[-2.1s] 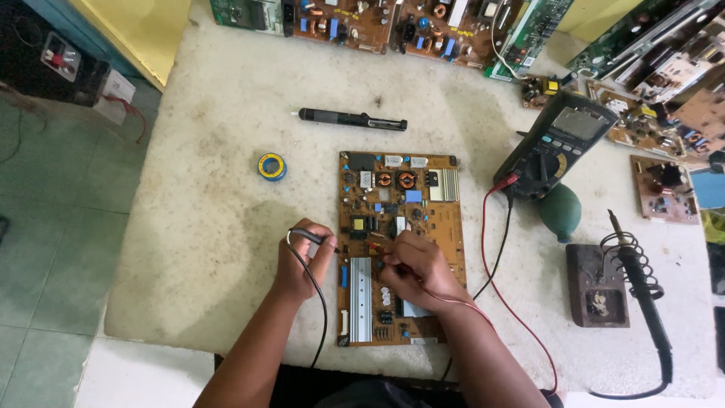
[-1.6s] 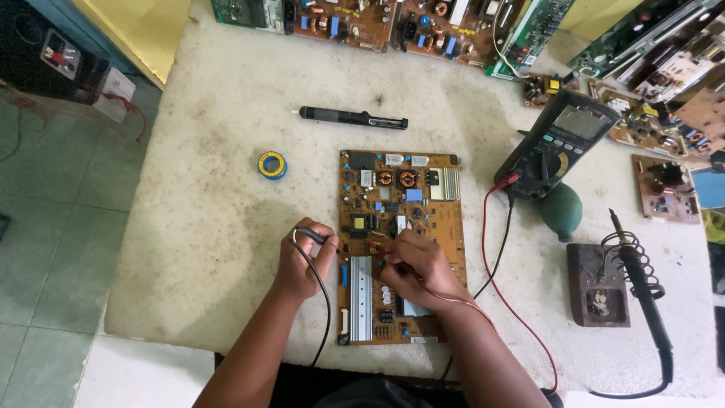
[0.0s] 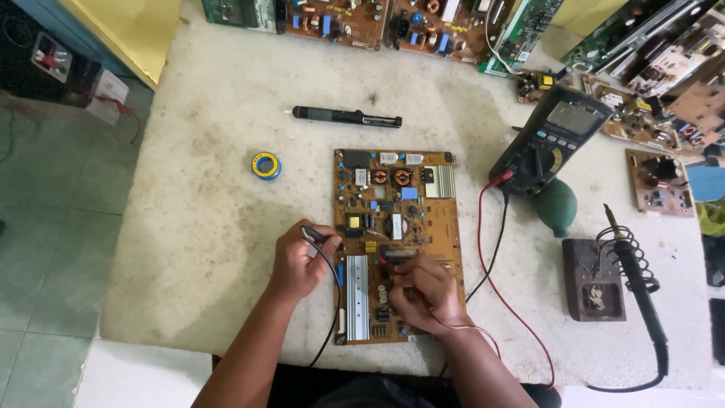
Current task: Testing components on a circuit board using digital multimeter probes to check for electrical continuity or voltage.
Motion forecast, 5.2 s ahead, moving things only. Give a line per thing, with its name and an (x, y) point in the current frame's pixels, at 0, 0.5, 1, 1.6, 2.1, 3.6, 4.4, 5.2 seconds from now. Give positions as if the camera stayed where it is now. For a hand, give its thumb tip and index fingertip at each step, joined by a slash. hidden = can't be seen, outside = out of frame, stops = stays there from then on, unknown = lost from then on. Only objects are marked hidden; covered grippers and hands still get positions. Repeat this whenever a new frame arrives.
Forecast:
red multimeter probe: (397, 275) (385, 273) stops
right hand: (396, 285)/(399, 287) (380, 286)/(385, 287) (377, 281)/(380, 289) stops

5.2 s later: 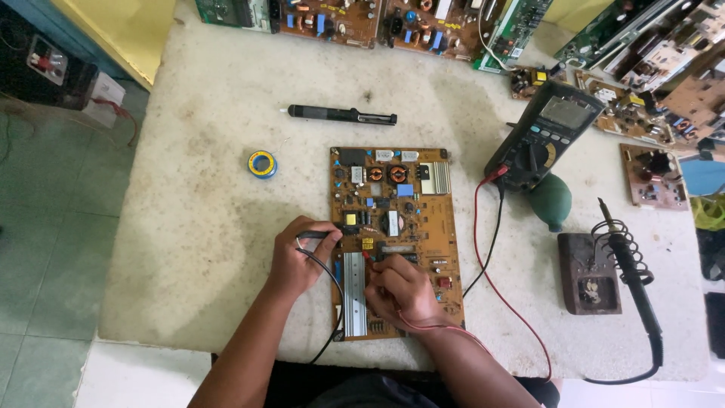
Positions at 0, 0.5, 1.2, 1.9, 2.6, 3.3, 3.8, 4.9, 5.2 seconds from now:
red multimeter probe: (377, 273) (419, 246) (443, 252) (417, 250) (398, 249) stops
right hand: (371, 279)/(373, 285) (423, 251)/(423, 251) (437, 252)/(441, 254) (412, 251)/(418, 258) (393, 256)/(396, 262) (394, 256)/(400, 264) (393, 256)/(399, 263) (392, 254)/(393, 260) (392, 252)/(395, 258)

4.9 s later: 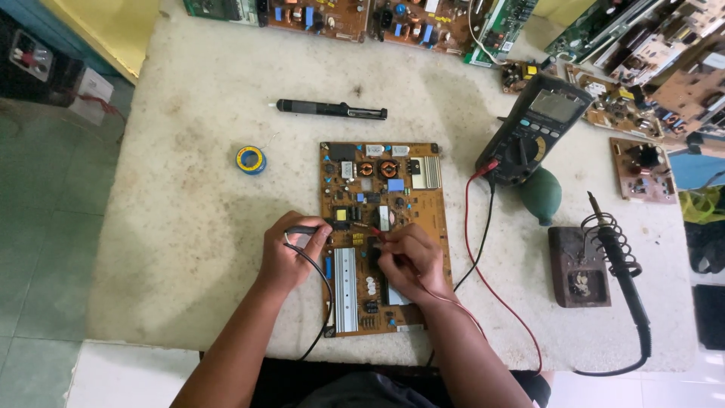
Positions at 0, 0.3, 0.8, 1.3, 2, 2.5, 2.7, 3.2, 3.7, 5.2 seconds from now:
black multimeter probe: (307, 230) (307, 230) (308, 230) (307, 230) (321, 245) (327, 249) stops
left hand: (329, 228)/(328, 228) (328, 228)/(327, 228) (328, 227)/(327, 228) (329, 228)/(326, 228) (346, 237)/(347, 232) (347, 238)/(348, 236) stops

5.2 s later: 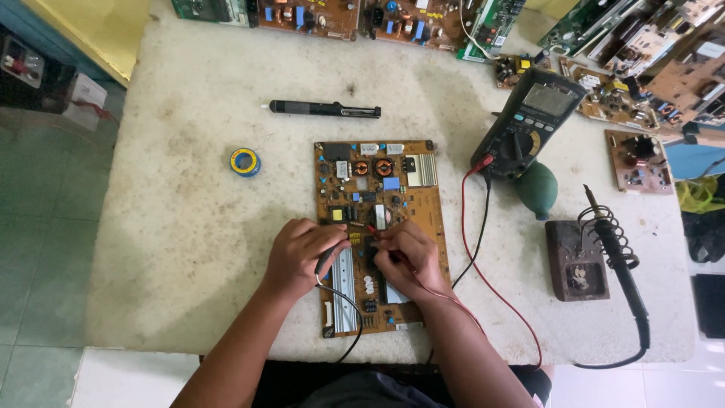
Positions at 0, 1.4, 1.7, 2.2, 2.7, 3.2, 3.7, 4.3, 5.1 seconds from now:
black multimeter probe: (326, 255) (327, 255) (326, 254) (326, 254) (326, 254) (292, 226) (297, 225) stops
left hand: (347, 239)/(346, 237) (345, 241)/(344, 238) (344, 241)/(346, 236) (346, 240)/(345, 237) (346, 240)/(343, 240) (315, 218)/(313, 215) stops
right hand: (379, 247)/(384, 252) (381, 231)/(387, 234) stops

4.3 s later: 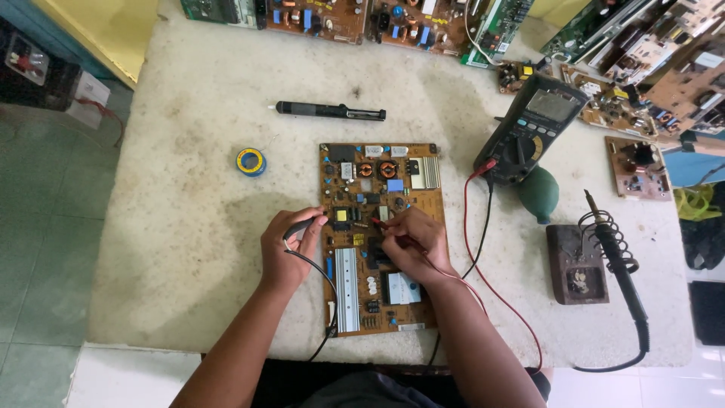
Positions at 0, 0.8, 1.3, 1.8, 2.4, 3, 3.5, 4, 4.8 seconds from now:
red multimeter probe: (393, 231) (393, 232) (393, 232) (393, 232) (393, 231) (393, 231) (393, 233) (394, 233) (480, 234)
right hand: (386, 232)/(390, 237) (385, 231)/(389, 237) (385, 231)/(390, 238) (387, 232)/(390, 237) (386, 231)/(389, 237) (385, 233)/(390, 238) (386, 232)/(390, 237) (387, 233)/(389, 237) (486, 241)/(494, 239)

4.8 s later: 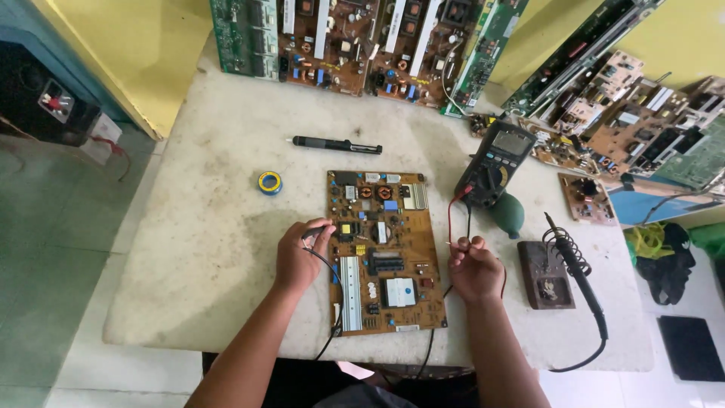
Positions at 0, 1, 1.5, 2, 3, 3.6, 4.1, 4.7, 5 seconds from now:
black multimeter probe: (316, 231) (316, 230) (309, 229) (307, 229) (307, 230) (308, 229) (308, 229) (301, 223) (299, 234)
left hand: (336, 228)/(333, 224) (337, 227)/(333, 222) (332, 225)/(331, 223) (330, 225)/(329, 225) (328, 225)/(326, 225) (330, 225)/(327, 226) (330, 225)/(327, 227) (315, 226)/(320, 241) (314, 224)/(319, 232)
right hand: (470, 253)/(476, 250) (477, 252)/(481, 249) (478, 251)/(481, 248) (479, 252)/(482, 249) (480, 251)/(482, 248) (479, 250)/(481, 247) (479, 250)/(480, 249) (468, 242)/(467, 241) (506, 242)/(476, 231)

